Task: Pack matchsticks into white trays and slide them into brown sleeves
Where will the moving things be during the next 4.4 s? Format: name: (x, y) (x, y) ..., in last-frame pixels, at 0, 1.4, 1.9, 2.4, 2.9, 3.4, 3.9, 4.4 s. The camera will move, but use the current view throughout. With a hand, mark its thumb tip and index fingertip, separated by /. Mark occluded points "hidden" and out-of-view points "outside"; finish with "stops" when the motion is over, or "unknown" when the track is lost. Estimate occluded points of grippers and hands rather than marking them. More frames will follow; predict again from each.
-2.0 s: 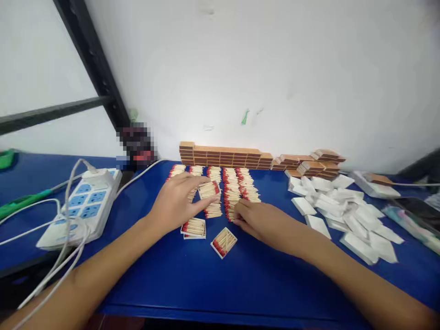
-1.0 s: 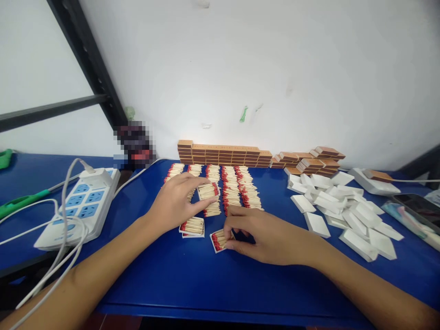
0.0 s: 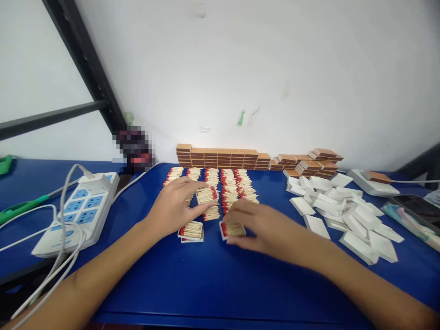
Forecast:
white matchbox tray: (232, 229) (256, 172) (255, 170) (255, 171) (256, 173) (255, 173) (255, 169) (266, 166)
right hand: (230, 240)/(229, 230) (262, 172)/(255, 170) (260, 173)/(256, 168) (260, 175)/(254, 169) (257, 177)/(252, 173) (256, 177)/(255, 172) (257, 173)/(255, 167) (264, 172)/(264, 166)

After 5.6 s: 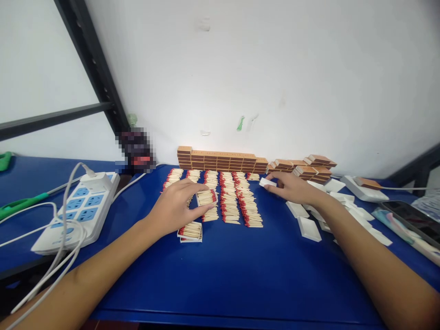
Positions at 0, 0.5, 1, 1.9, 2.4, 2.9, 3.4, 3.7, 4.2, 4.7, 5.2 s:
white matchbox tray: (206, 197) (206, 197) (207, 197) (214, 203) (222, 209) (225, 219) (225, 214) (226, 221) (222, 207) (238, 193) (260, 183)
left hand: (214, 205)/(210, 190) (214, 205)/(209, 190) (214, 204)/(209, 190) (219, 211)/(215, 196) (229, 228)/(221, 202) (232, 240)/(230, 205) (230, 231)/(221, 205) (230, 239)/(226, 210) (224, 217)/(214, 202) (225, 218)/(216, 198) (222, 209)/(214, 199)
right hand: (264, 185)/(265, 182) (261, 185)/(262, 182) (261, 185)/(262, 180) (225, 212)/(225, 195) (226, 203)/(220, 202) (226, 207)/(219, 214) (223, 214)/(220, 203) (224, 214)/(223, 225) (231, 219)/(219, 206) (248, 195)/(236, 190) (259, 185)/(257, 184)

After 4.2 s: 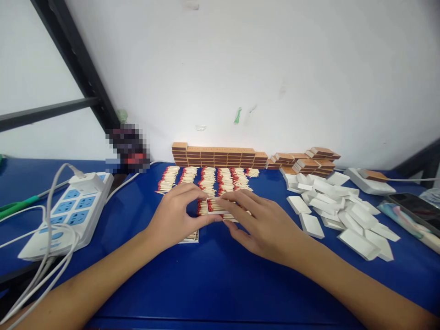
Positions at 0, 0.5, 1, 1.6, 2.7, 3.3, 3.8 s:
white matchbox tray: (217, 206) (234, 191) (259, 179) (254, 175) (260, 170) (261, 189) hidden
left hand: (220, 217)/(210, 201) (221, 218)/(211, 197) (217, 209)/(209, 198) (214, 204)/(210, 199) (213, 203)/(210, 203) (192, 180)/(189, 182) (196, 229)/(194, 212)
right hand: (227, 219)/(215, 205) (245, 193)/(233, 188) (258, 181)/(255, 180) (259, 172)/(254, 168) (262, 174)/(259, 166) (262, 195)/(259, 189) unknown

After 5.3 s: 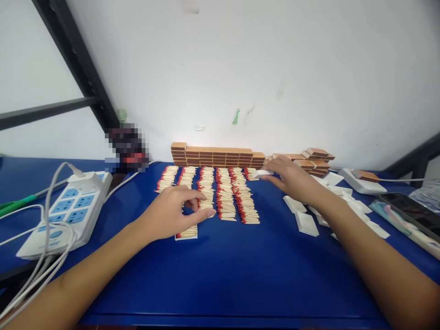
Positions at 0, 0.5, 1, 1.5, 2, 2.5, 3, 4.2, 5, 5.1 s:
white matchbox tray: (262, 173) (254, 178) (252, 177) (254, 178) (257, 175) (260, 193) (321, 173) hidden hidden hidden
white matchbox tray: (186, 233) (186, 233) (186, 233) (186, 233) (186, 233) (186, 233) (185, 232) (228, 203) (260, 183) (259, 182)
left hand: (213, 210)/(207, 204) (211, 203)/(204, 207) (210, 203)/(203, 208) (210, 203)/(203, 208) (210, 204)/(203, 209) (210, 203)/(203, 209) (190, 239)/(183, 219) (216, 218)/(213, 201) (210, 203)/(207, 190) (210, 203)/(207, 191)
right hand: (261, 176)/(261, 178) (258, 175)/(254, 173) (258, 177)/(253, 175) (256, 182)/(250, 176) (258, 179)/(254, 173) (259, 196)/(260, 193) (313, 170)/(324, 171) (236, 203)/(226, 200) (259, 183)/(256, 183) (259, 181)/(255, 179)

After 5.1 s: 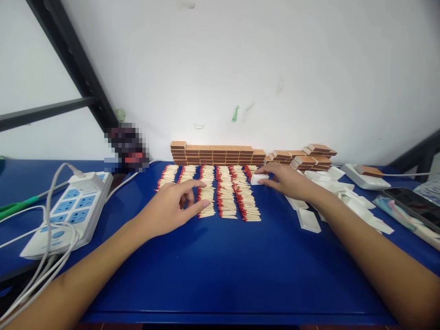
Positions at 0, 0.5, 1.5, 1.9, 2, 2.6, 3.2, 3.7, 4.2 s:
white matchbox tray: (259, 180) (259, 179) (273, 175) (265, 196) (264, 194) (263, 194) (263, 192) (266, 192) (269, 197)
left hand: (209, 202)/(207, 190) (209, 201)/(206, 196) (207, 199)/(204, 199) (206, 199)/(204, 200) (206, 199)/(204, 201) stops
right hand: (259, 179)/(256, 177) (262, 184)/(256, 176) (272, 181)/(272, 176) (266, 202)/(264, 197) (266, 200)/(264, 195) (265, 199)/(263, 194) (266, 198)/(262, 193) (268, 198)/(268, 194) (271, 200)/(268, 199)

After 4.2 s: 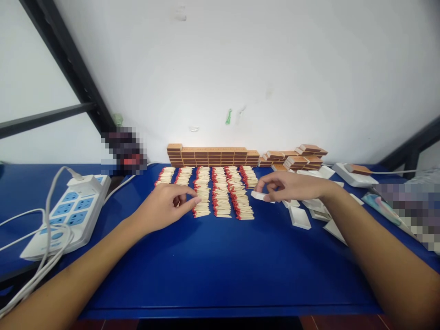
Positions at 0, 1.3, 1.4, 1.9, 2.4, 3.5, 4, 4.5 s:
white matchbox tray: (261, 196) (300, 158) (303, 155) hidden hidden hidden hidden hidden

